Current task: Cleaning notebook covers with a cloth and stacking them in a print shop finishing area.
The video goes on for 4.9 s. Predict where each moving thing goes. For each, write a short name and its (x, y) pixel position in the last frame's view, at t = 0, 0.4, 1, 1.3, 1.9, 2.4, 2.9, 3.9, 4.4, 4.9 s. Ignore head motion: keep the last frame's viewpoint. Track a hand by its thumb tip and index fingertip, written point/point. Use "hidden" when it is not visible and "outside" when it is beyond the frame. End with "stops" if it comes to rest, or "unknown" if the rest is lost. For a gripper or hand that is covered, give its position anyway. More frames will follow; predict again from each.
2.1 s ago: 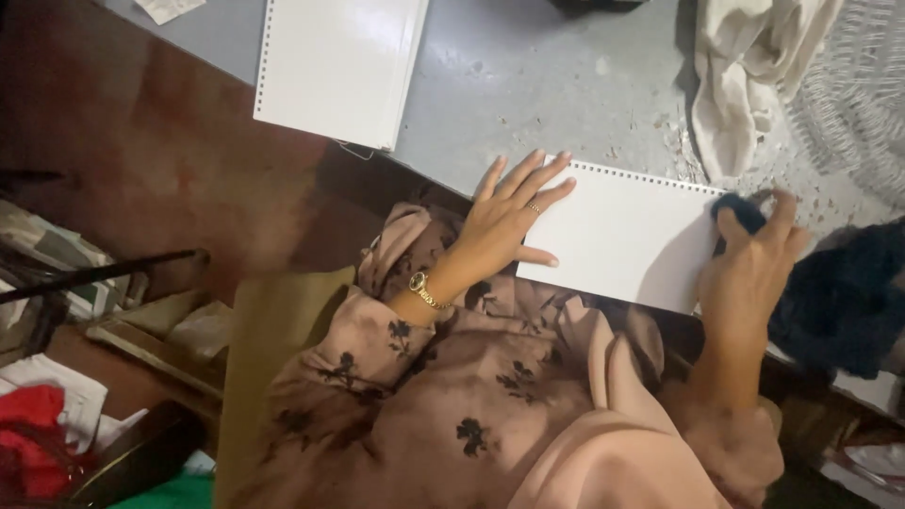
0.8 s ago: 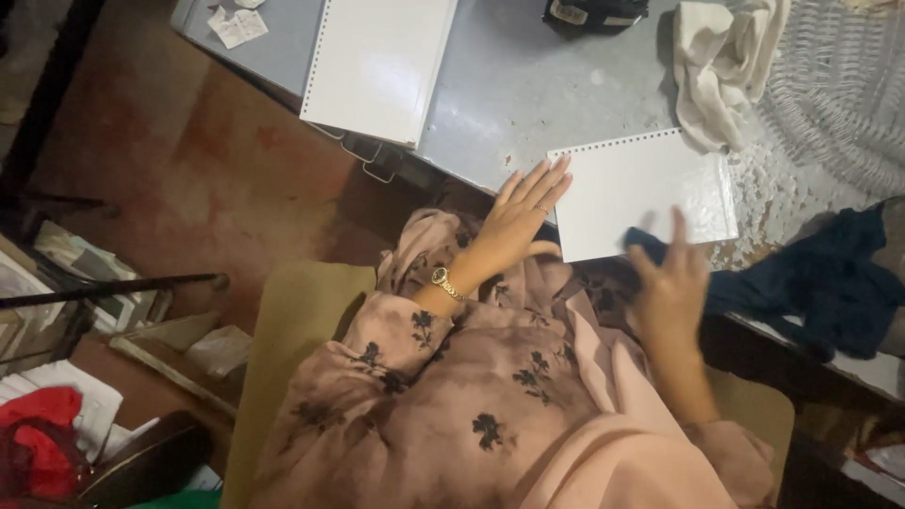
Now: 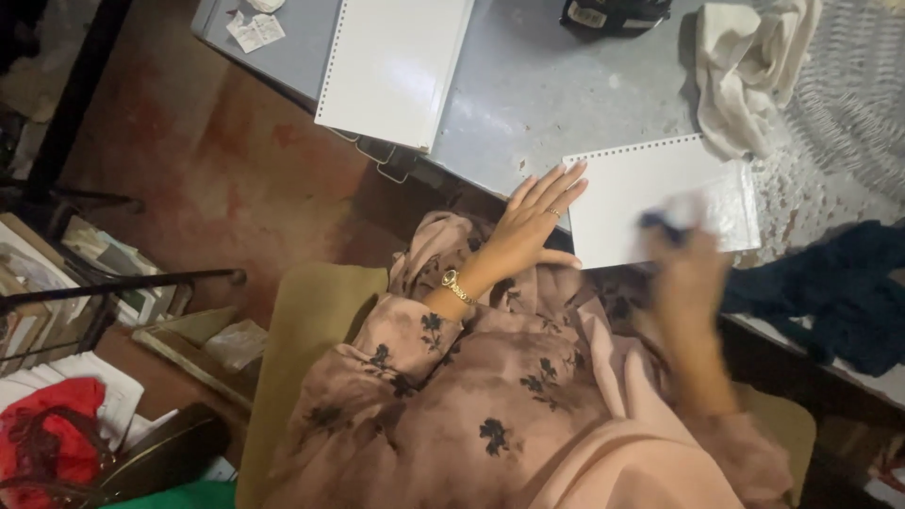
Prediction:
dark blue cloth: (820, 290) (798, 285) (789, 286) (791, 287) (791, 291) (784, 286) (800, 281) (782, 279) (772, 280) (763, 275)
left hand: (578, 266)/(587, 180) (576, 269)/(585, 182) (571, 266)/(584, 181) (569, 264)/(583, 181) (568, 263)/(584, 183) (569, 263)/(584, 184) (577, 264)/(577, 172) (575, 268)/(566, 165) (578, 269)/(561, 162) (577, 268)/(559, 161)
right hand: (674, 244)/(662, 227) (632, 258)/(614, 243) (610, 302)/(593, 277) (602, 286)/(587, 275) (602, 290)/(586, 268) (604, 270)/(588, 261) (660, 243)/(644, 229) (600, 209)/(590, 200) (606, 189)/(598, 182) (590, 189)/(579, 181)

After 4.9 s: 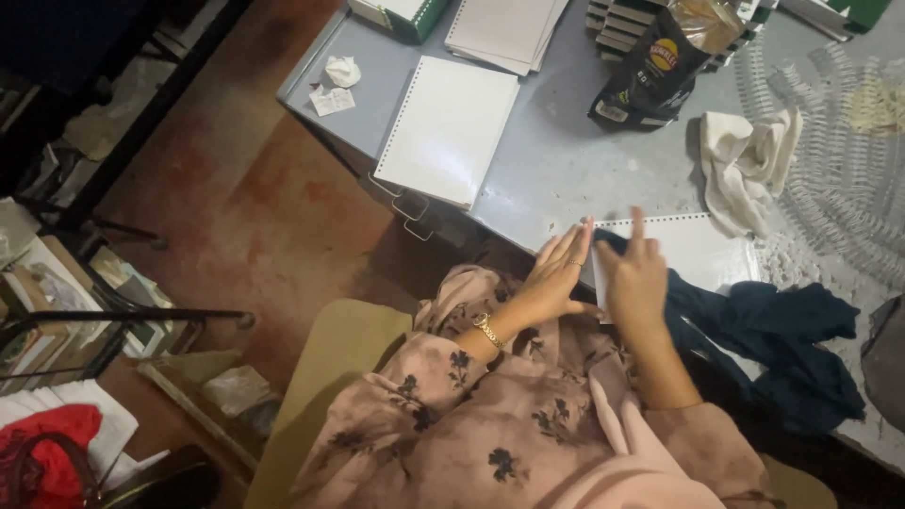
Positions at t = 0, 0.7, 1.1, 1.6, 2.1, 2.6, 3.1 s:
dark blue cloth: (775, 339) (770, 343) (784, 340) (783, 339) (799, 344) (801, 367) hidden
right hand: (614, 252)/(604, 245) (619, 253)/(608, 247) (626, 296)/(614, 282) (608, 266)/(597, 255) (707, 312)/(688, 280) (842, 351)/(856, 329) unknown

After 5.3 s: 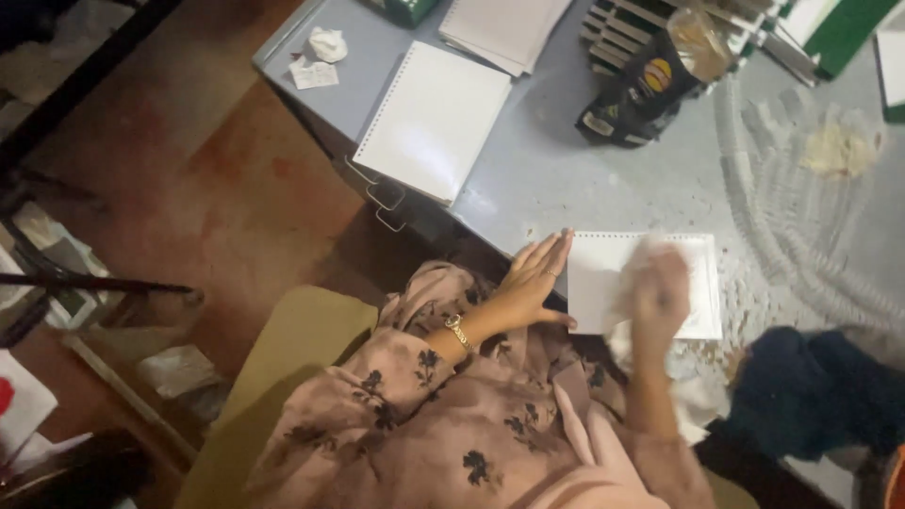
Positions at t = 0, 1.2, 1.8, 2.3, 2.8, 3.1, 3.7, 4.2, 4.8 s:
white cloth: (670, 339) (628, 311) (681, 296) (682, 325) (644, 302) (643, 305) (738, 363) (604, 293) (602, 284)
right hand: (651, 267)/(660, 252) (581, 266)/(568, 251) (664, 242)/(671, 240) (721, 237)/(734, 238) (584, 257)/(571, 247) (588, 302)/(568, 299) (789, 336)/(802, 324) (608, 299)/(598, 290) (592, 313)/(586, 292)

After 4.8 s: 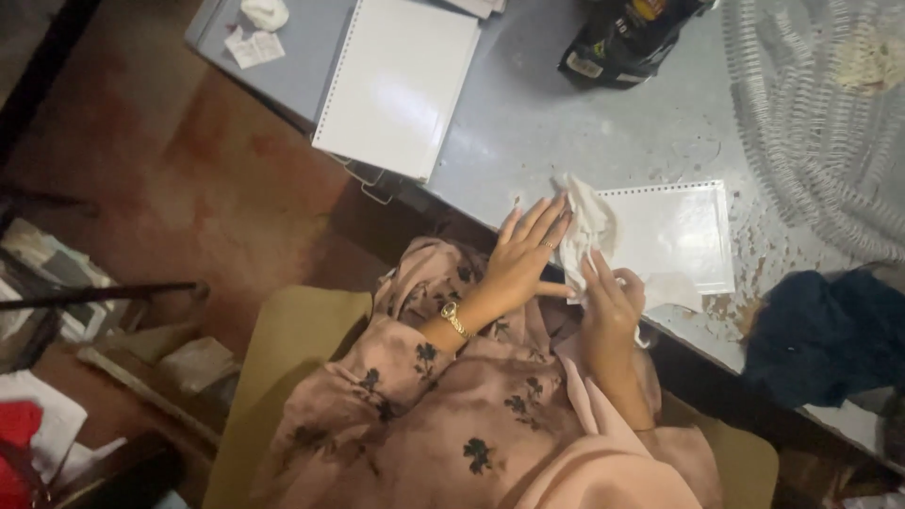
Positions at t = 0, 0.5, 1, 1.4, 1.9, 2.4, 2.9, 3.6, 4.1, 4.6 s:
white cloth: (601, 252) (658, 253) (701, 233) (610, 255) (727, 359) (601, 227) (689, 240) (729, 258) (659, 250) (617, 250)
right hand: (591, 281)/(584, 260) (639, 293)/(633, 265) (683, 246)/(709, 261) (591, 294)/(571, 274) (763, 352)/(745, 331) (575, 257)/(572, 228) (666, 251)/(657, 211) (700, 258)/(700, 217) (643, 269)/(636, 228) (600, 277)/(591, 236)

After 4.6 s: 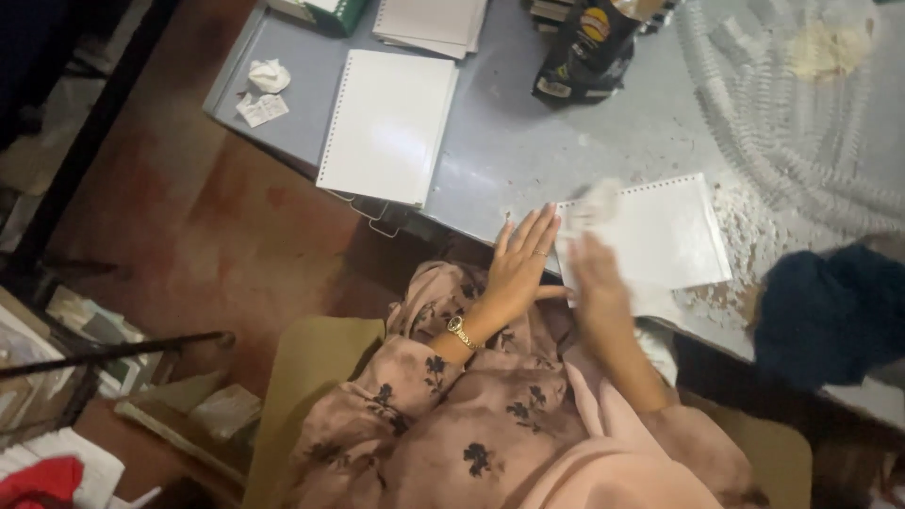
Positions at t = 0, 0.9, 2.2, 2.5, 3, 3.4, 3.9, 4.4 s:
white punched notebook cover: (642, 239) (613, 263) (604, 240) stops
white cloth: (608, 254) (754, 298) (750, 300) (744, 299) (739, 300) (738, 293) stops
left hand: (577, 298)/(558, 220) (525, 258)/(524, 196) (612, 309)/(631, 260) stops
right hand: (596, 283)/(581, 244) (760, 303)/(777, 299) (710, 267)/(691, 264) (710, 272)/(689, 273) (702, 268)/(692, 269) (691, 283)/(684, 273) (694, 286)/(684, 273) (701, 280)/(690, 267)

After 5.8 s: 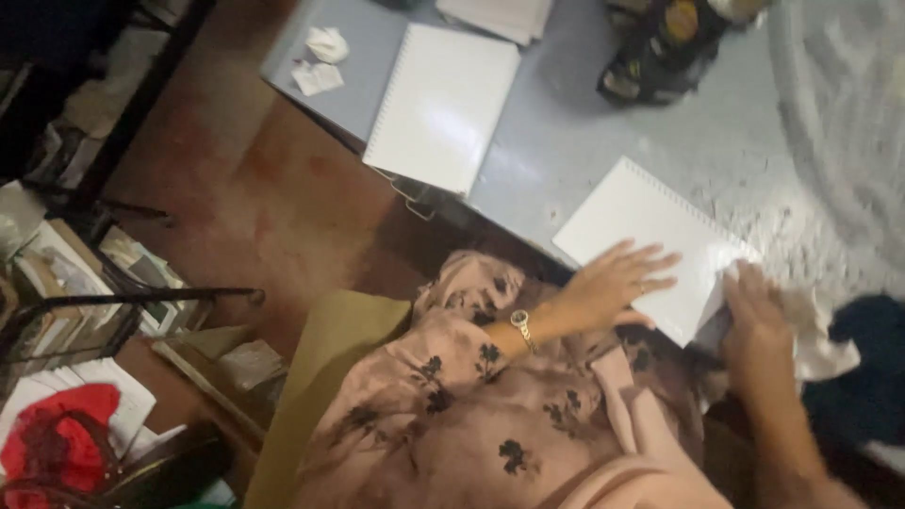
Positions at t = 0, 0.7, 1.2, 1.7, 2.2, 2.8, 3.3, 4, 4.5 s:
white cloth: (799, 332) (790, 373) (774, 361) (764, 357) stops
right hand: (747, 323)/(726, 277) (759, 310)/(786, 306) (739, 290)/(740, 304) (731, 290)/(737, 302) stops

